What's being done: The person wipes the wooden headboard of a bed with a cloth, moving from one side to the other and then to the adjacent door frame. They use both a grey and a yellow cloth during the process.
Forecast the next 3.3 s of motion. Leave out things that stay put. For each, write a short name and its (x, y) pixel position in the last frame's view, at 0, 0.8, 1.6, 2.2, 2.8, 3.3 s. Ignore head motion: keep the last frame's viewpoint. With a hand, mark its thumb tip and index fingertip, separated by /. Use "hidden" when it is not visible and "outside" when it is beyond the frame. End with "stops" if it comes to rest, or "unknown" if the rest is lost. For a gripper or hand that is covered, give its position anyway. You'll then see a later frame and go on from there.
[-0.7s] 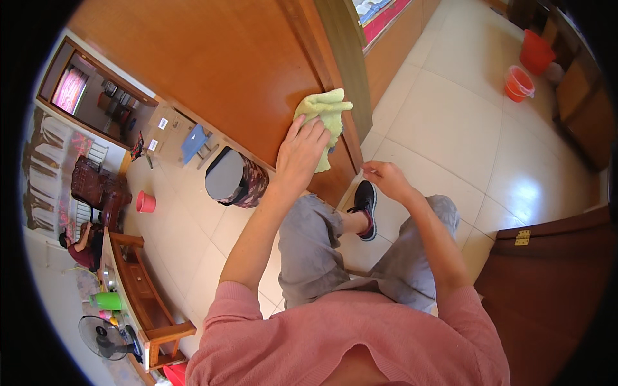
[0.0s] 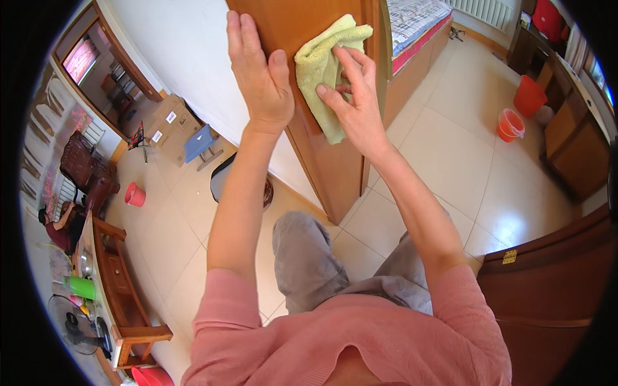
yellow and grey cleaning cloth: (325, 69) (299, 24) (315, 99) (339, 193) (337, 163) (338, 173)
left hand: (281, 49)/(245, 15) (278, 185)/(274, 176) (268, 174)/(268, 170) (300, 176)/(302, 180) (326, 180)/(326, 190) (327, 179)/(329, 189)
right hand: (322, 89)/(338, 52) (281, 27)/outside (319, 109)/(310, 90) (342, 205)/(332, 203) (332, 147)/(351, 123) (334, 166)/(345, 143)

